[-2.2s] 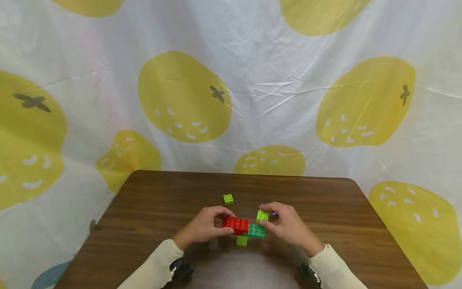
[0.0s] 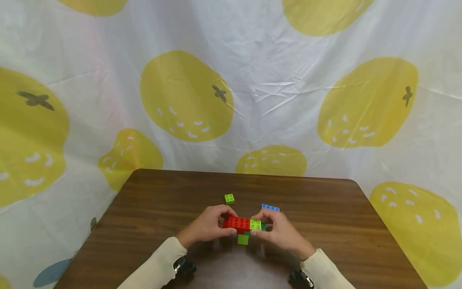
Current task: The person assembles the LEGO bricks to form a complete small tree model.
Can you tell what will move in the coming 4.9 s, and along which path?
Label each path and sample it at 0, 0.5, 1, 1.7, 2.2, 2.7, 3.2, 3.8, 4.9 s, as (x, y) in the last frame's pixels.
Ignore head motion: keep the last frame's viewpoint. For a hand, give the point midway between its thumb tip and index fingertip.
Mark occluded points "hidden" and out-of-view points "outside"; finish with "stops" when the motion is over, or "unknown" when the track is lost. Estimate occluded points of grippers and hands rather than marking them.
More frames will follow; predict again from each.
blue rectangular LEGO brick: (271, 209) (271, 209) (268, 209) (269, 210) (268, 207) (264, 203) (258, 203) (248, 214) (244, 219)
right hand: (253, 222) (258, 211) (266, 200) (267, 205) (266, 203) (262, 199) (256, 201) (246, 210) (243, 217)

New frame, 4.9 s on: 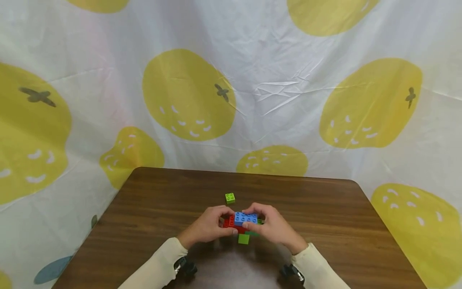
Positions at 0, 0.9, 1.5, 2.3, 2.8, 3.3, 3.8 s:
left hand: (239, 220) (239, 220) (235, 209) (232, 194) stops

